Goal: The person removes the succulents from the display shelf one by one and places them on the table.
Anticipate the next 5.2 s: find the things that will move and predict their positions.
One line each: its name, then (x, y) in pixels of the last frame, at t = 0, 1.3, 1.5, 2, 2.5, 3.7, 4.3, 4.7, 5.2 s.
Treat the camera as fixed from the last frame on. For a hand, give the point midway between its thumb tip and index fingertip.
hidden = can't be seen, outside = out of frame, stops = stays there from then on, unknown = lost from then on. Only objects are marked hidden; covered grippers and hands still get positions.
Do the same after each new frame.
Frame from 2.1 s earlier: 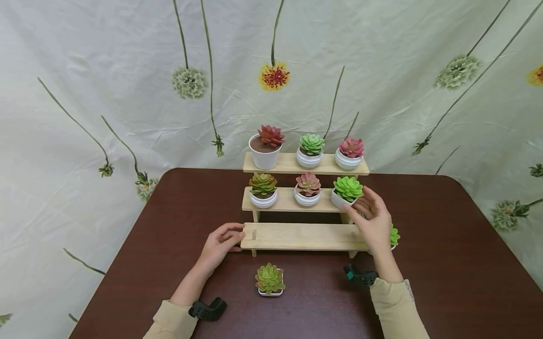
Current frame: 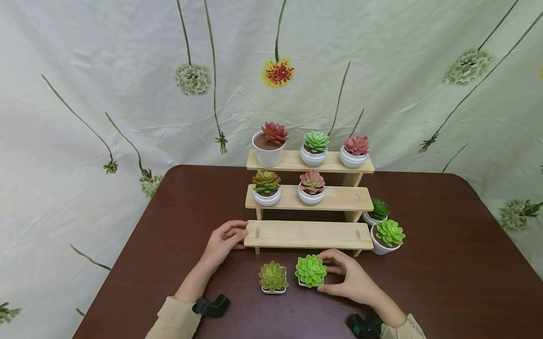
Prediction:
dusty pink succulent in round white pot: (311, 187) (311, 187) (311, 187) (311, 187) (311, 187) (313, 189) (333, 193) (347, 195) (372, 190)
right hand: (305, 272) (314, 241) (316, 230) (319, 204) (311, 192) (304, 192) (322, 197) (336, 200) (360, 195)

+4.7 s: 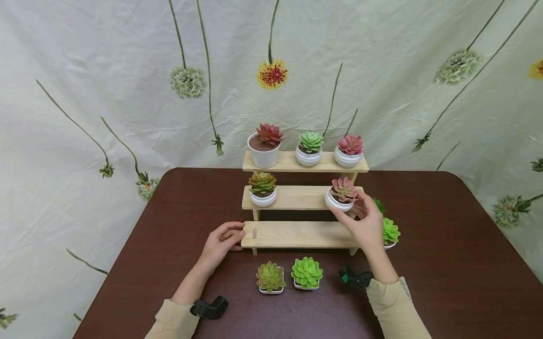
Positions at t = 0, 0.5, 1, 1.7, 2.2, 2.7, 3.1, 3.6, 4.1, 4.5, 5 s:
dusty pink succulent in round white pot: (342, 194) (366, 189) (397, 190) (408, 200) (404, 206) (398, 209) stops
right hand: (332, 199) (355, 194) (384, 193) (398, 202) (393, 209) (390, 213) (390, 214) (395, 204) (401, 195) (396, 191) (364, 190)

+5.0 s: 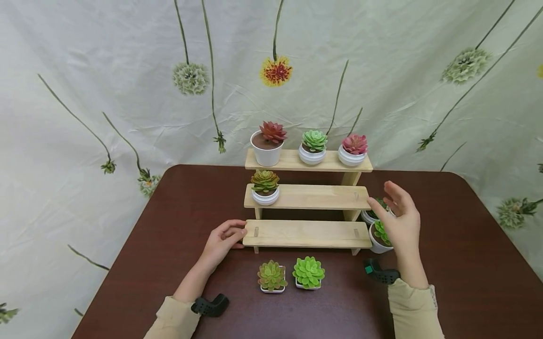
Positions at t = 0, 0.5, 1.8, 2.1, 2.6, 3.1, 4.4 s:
olive-brown succulent in round white pot: (266, 187) (266, 187) (265, 187) (265, 187) (268, 189) (284, 190) (359, 203)
right hand: (368, 190) (330, 185) (260, 191) (256, 190) (259, 193) (275, 195) (349, 207)

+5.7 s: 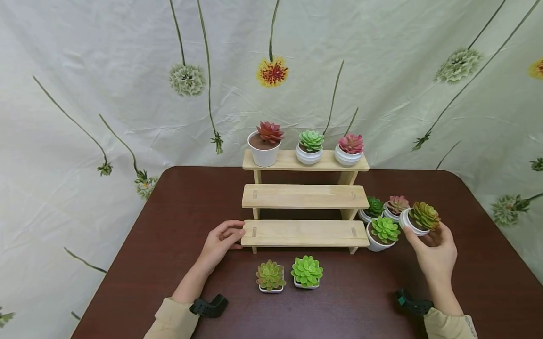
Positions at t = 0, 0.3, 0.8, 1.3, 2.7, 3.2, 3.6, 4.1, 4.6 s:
olive-brown succulent in round white pot: (420, 219) (418, 225) (409, 232) stops
right hand: (406, 222) (405, 227) (398, 237) (396, 237) (386, 184) (365, 162) (349, 152) (342, 148) (340, 149)

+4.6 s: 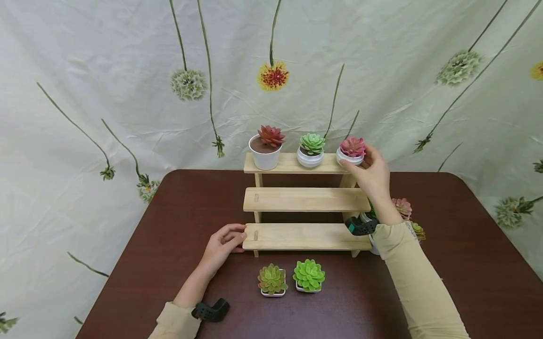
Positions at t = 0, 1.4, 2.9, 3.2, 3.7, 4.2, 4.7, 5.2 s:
bright pink succulent in round white pot: (351, 153) (364, 180) (348, 256) (345, 266) (344, 272) stops
right hand: (341, 152) (354, 180) (337, 255) (333, 265) (333, 271) (332, 272) (336, 249) (337, 212)

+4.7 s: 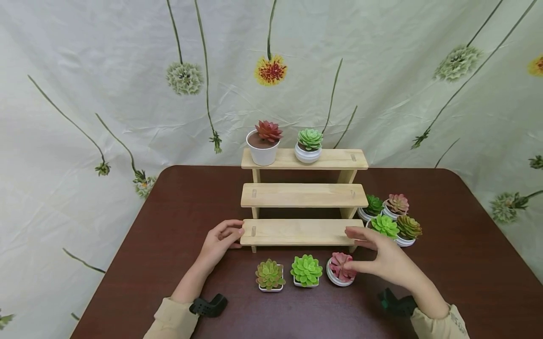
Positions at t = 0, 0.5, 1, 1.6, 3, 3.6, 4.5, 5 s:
mint green succulent in round white pot: (309, 146) (309, 146) (309, 146) (309, 146) (311, 148) (333, 152) (389, 168) (420, 180)
right hand: (333, 245) (335, 208) (331, 172) (321, 151) (302, 150) (322, 154) (377, 169) (409, 183)

